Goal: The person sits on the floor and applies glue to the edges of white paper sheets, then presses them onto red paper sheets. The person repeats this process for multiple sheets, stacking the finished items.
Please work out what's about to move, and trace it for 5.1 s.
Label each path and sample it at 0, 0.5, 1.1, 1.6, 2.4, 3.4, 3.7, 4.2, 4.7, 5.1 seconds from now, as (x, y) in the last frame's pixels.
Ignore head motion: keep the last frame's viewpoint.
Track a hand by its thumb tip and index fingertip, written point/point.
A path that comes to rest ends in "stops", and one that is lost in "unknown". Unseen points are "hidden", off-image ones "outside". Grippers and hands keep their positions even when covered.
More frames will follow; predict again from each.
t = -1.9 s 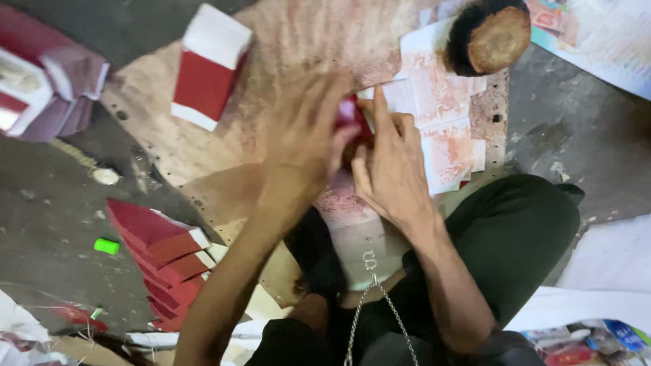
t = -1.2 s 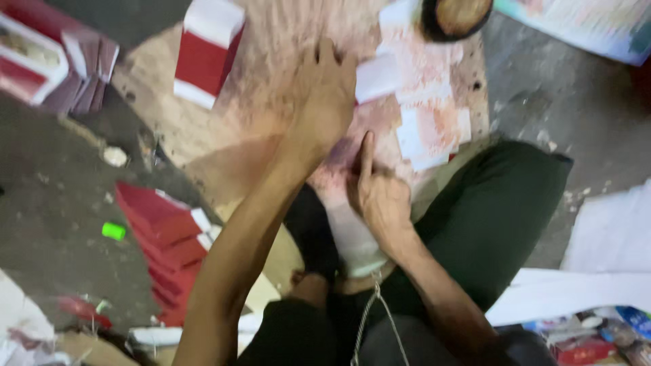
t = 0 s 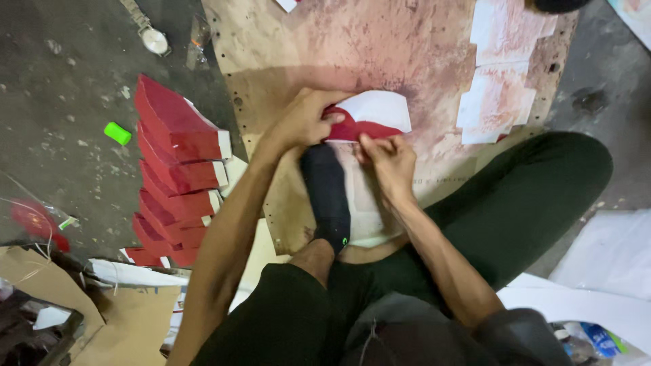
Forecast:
stack of red and white paper sheets: (366, 118) (362, 137) (361, 130) (361, 126) (359, 127) (358, 123) stops
left hand: (343, 128)/(358, 102) (332, 147)/(354, 118) (349, 164)/(352, 128) (351, 161)/(352, 126) (356, 161)/(353, 125) stops
right hand: (369, 142)/(374, 149) (409, 84)/(411, 76) (386, 118)/(397, 103) (384, 111)/(394, 96) (383, 113)/(393, 99) (378, 111)/(388, 95) (377, 110)/(387, 95) (372, 111)/(381, 97) stops

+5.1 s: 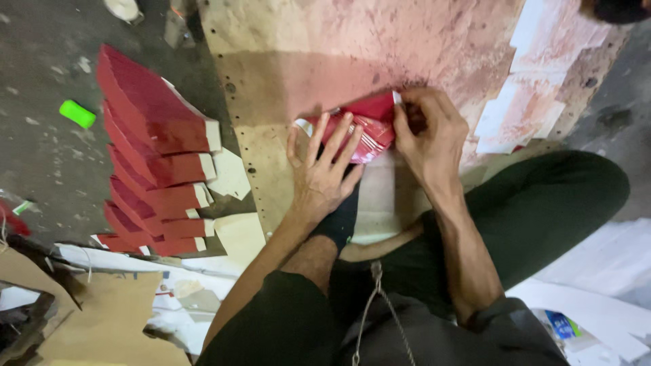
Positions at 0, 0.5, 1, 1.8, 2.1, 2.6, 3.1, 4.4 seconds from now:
stack of red and white paper sheets: (364, 127) (360, 132) (359, 123) (358, 130) (360, 121) (349, 113) (349, 124) (343, 109)
left hand: (361, 163)/(357, 129) (360, 163)/(354, 128) (359, 161)/(350, 125) (359, 160)/(347, 124) (359, 161)/(347, 125) (356, 159)/(344, 123) (349, 157)/(338, 123) (349, 156)/(335, 121)
right hand: (388, 115)/(397, 99) (382, 114)/(392, 97) (379, 115)/(391, 98) (375, 112)/(389, 93) (377, 114)/(387, 98) (367, 114)/(379, 95) (367, 111)/(376, 92) (358, 115)/(370, 93)

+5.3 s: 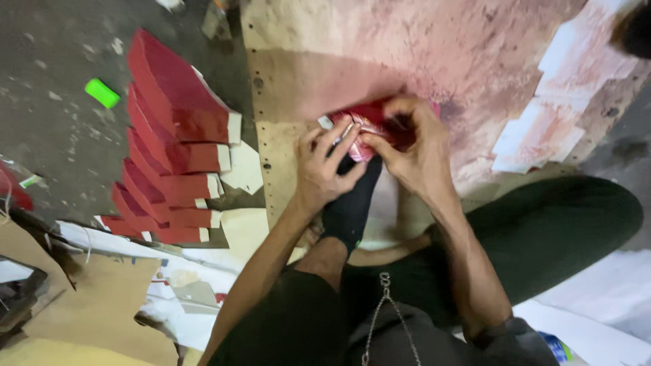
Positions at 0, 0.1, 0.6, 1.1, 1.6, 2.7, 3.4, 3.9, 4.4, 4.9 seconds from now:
stack of red and white paper sheets: (368, 124) (362, 136) (368, 132) (368, 133) (365, 138) (370, 117) (367, 123) (378, 121) (386, 126) (387, 147)
left hand: (362, 166)/(353, 135) (361, 168)/(352, 136) (362, 167)/(351, 132) (361, 167)/(348, 132) (361, 166)/(348, 131) (360, 165)/(345, 131) (359, 165)/(344, 131) (356, 163)/(337, 129) (368, 151)/(366, 116) (403, 188)/(414, 146)
right hand: (372, 138)/(391, 122) (377, 132)/(395, 113) (379, 127)/(392, 109) (381, 129)/(396, 111) (377, 124)/(387, 109) (368, 131)/(382, 112) (366, 133)/(382, 109) (356, 141)/(375, 120) (375, 143)/(377, 118) (421, 149)/(431, 129)

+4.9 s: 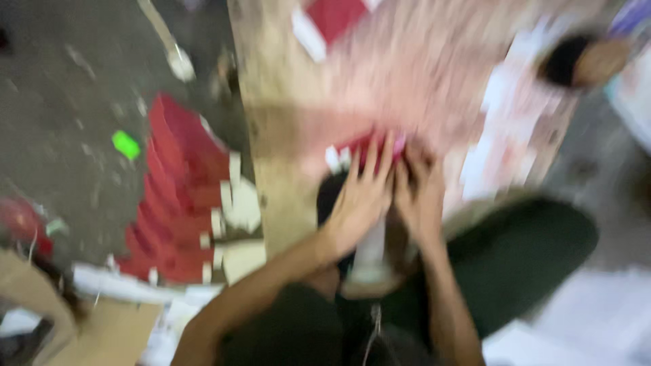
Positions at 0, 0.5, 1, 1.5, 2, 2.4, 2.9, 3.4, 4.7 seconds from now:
stack of red and white paper sheets: (368, 148) (378, 114) stops
stack of red and white paper sheets: (332, 20) outside outside (344, 178) (365, 174) (376, 142) (377, 145) (374, 144) (370, 144)
left hand: (392, 193)/(399, 153) (343, 8)/outside outside (352, 170)/(349, 147) (353, 171)/(361, 150) (349, 141)/(361, 122) (349, 172)/(367, 149) (357, 178)/(365, 151) (361, 182)/(361, 150)
right hand: (406, 157)/(414, 139) (446, 150)/(476, 129) (420, 150)/(438, 129) (373, 171)/(378, 166) (368, 169)/(377, 168) (403, 172)/(416, 163) (402, 144)/(410, 126) (389, 152)/(402, 137) (389, 141)/(400, 129)

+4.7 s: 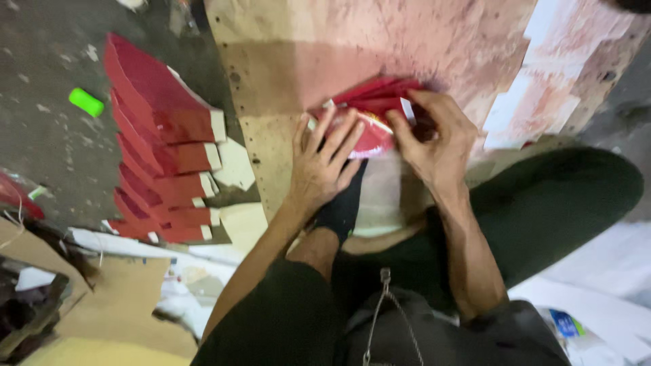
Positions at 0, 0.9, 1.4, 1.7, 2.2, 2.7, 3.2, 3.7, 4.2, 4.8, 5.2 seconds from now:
stack of red and white paper sheets: (371, 124) (371, 135) (360, 132) (369, 134) (356, 134) (353, 119) (352, 117) (351, 133) (348, 124) (350, 129) (345, 115)
left hand: (361, 162)/(360, 127) (362, 167)/(359, 133) (363, 168)/(356, 133) (363, 168)/(356, 133) (364, 166)/(353, 132) (354, 161)/(349, 128) (348, 156)/(342, 125) (347, 155)/(339, 124) (347, 153)/(338, 122) (347, 156)/(335, 125) (347, 153)/(332, 121)
right hand: (393, 117)/(406, 103) (390, 125)/(403, 110) (384, 125)/(397, 110) (386, 125)/(398, 111) (379, 126)/(390, 109) (378, 124)/(388, 103) (369, 118)/(380, 101) (369, 120)/(378, 104) (362, 119)/(376, 100) (363, 123)/(371, 103) (356, 115)/(366, 94)

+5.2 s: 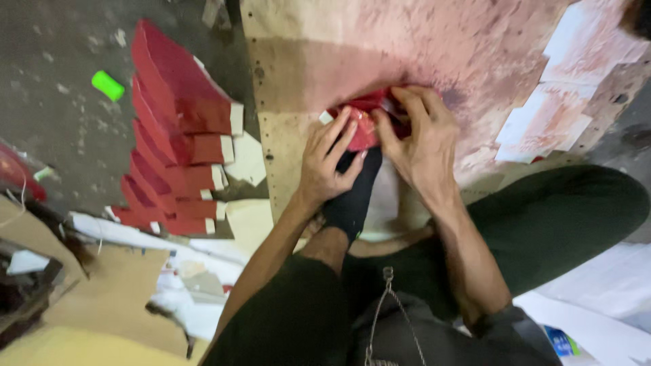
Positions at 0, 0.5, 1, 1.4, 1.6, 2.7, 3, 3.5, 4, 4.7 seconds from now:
stack of red and white paper sheets: (414, 107) (414, 107) (414, 107) (414, 107) (414, 107) (414, 107) (414, 107) (400, 96) (400, 116) (391, 130)
stack of red and white paper sheets: (364, 122) (363, 131) (357, 134) (366, 127) (360, 128) (363, 116) (360, 129) (376, 103) (390, 108) (379, 123)
left hand: (361, 159)/(351, 126) (360, 164)/(350, 132) (360, 160)/(347, 126) (362, 160)/(348, 130) (360, 161)/(348, 131) (362, 160)/(347, 129) (353, 157)/(339, 129) (381, 162)/(382, 117) (377, 120)/(383, 71) (387, 144)/(392, 135)
right hand: (376, 122)/(388, 103) (375, 128)/(383, 109) (368, 133)/(380, 121) (382, 124)/(387, 104) (371, 126)/(382, 107) (367, 129)/(378, 109) (369, 129)/(377, 109) (387, 134)/(396, 111) (402, 116)/(432, 93) (429, 121)/(434, 99)

